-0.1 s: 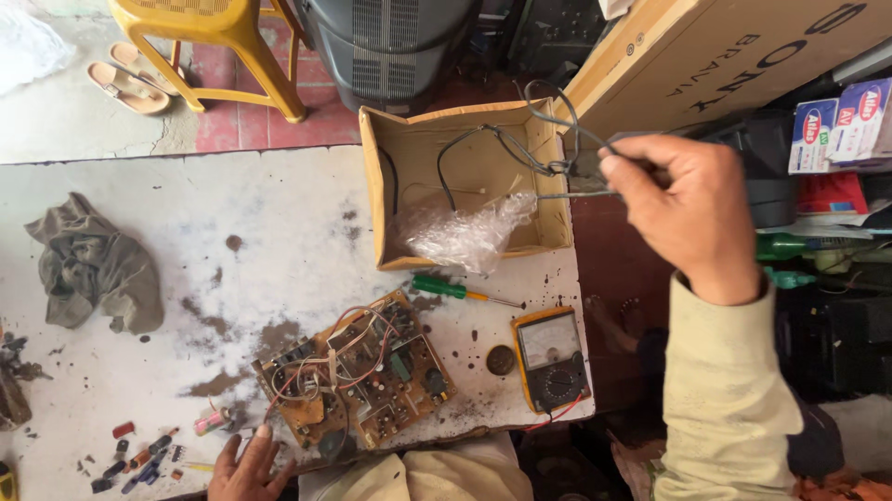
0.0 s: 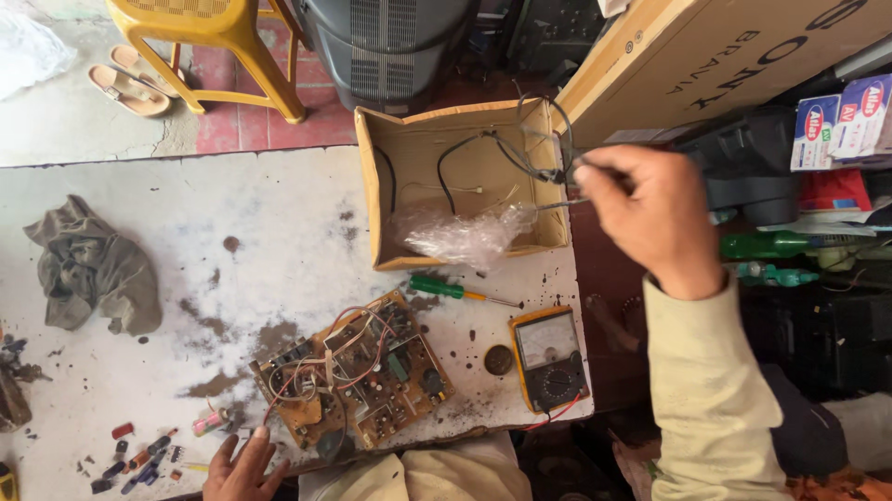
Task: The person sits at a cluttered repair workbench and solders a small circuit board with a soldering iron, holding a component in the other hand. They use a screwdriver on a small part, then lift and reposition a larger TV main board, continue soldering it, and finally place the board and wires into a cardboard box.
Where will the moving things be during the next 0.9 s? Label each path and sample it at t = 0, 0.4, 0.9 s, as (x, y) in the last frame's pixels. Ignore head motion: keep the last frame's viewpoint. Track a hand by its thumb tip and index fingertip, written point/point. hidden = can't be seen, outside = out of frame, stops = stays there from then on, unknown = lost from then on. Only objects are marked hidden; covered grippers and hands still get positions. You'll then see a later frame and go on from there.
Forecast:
black power cord: (530, 150) (492, 152) (471, 173)
right hand: (582, 170)/(583, 159) (519, 209)/(522, 192) (493, 225)/(493, 204)

